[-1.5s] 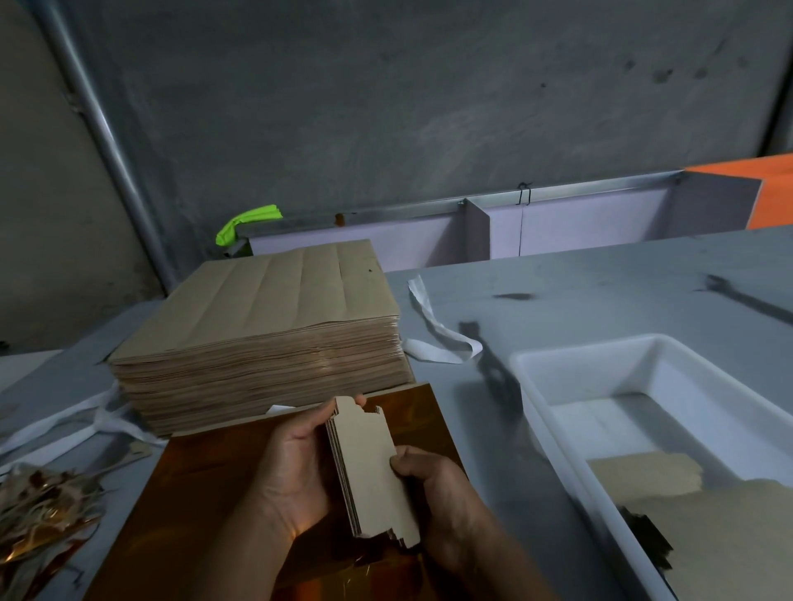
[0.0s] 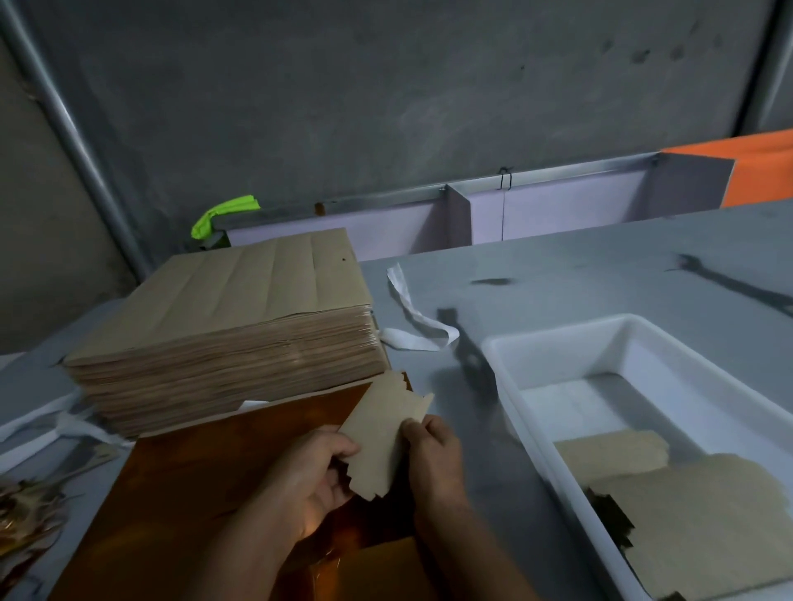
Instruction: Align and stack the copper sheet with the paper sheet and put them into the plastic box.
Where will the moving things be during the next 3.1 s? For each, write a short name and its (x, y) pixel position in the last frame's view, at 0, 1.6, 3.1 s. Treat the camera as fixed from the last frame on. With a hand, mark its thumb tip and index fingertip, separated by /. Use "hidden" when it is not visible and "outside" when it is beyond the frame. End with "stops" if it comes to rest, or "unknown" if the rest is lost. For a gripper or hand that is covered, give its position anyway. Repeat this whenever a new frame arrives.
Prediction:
small stack of die-cut brown cards: (380, 434) (536, 346) hidden
left hand: (361, 452)/(360, 434) (518, 340)/(531, 328) unknown
right hand: (405, 422)/(397, 430) (427, 436)/(416, 426) unknown

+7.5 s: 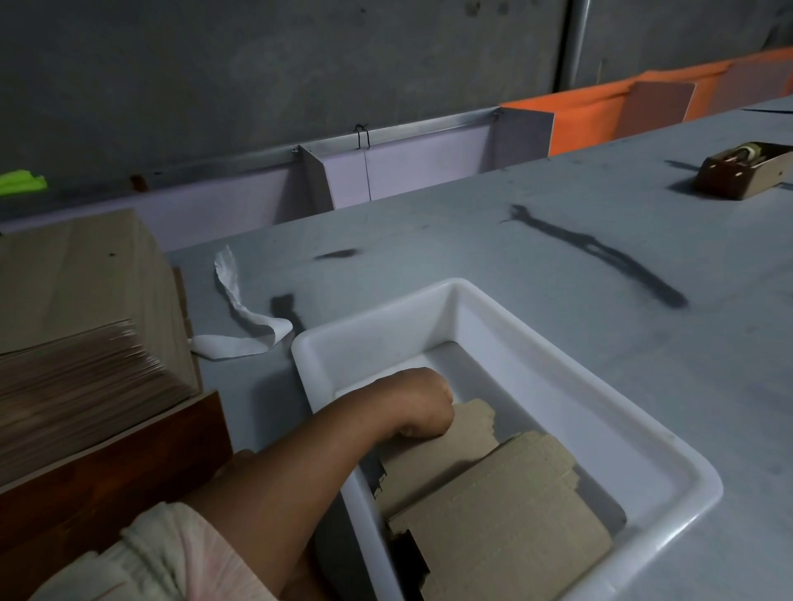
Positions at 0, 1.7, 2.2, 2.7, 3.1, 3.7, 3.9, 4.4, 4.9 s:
large shiny copper sheet: (118, 502) (118, 502) (118, 502) (118, 502) (166, 549) (173, 544) (168, 546) (180, 542) (189, 539)

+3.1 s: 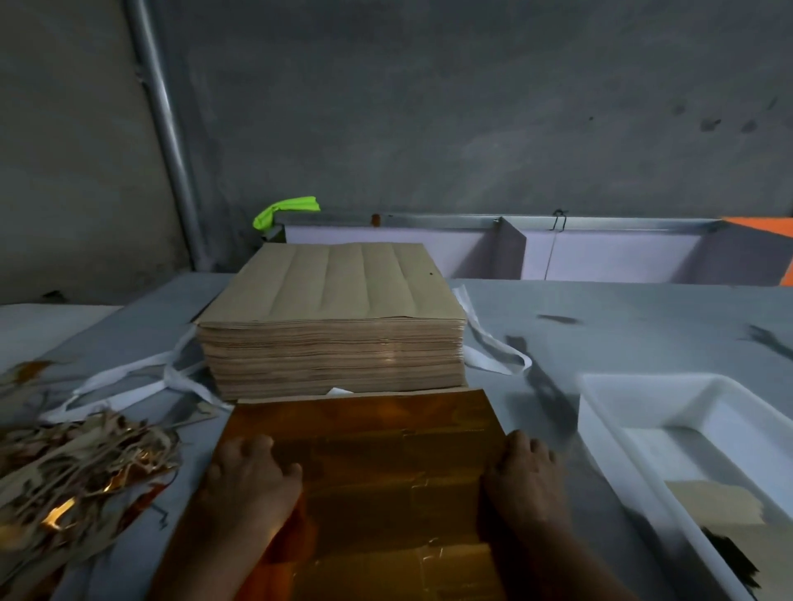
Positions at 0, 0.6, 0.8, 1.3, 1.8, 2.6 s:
large shiny copper sheet: (353, 496) (356, 495) (352, 494) (360, 497) (367, 498) (370, 491)
left hand: (300, 458)/(271, 434) (269, 446)/(219, 454) (264, 450)/(216, 461) (275, 452)/(229, 458) (285, 455)/(237, 456) (428, 466)/(392, 418)
right hand: (490, 449)/(503, 437) (488, 447)/(501, 437) (492, 448)/(504, 434) (505, 449)/(516, 439) (512, 448)/(524, 440) (519, 456)/(532, 447)

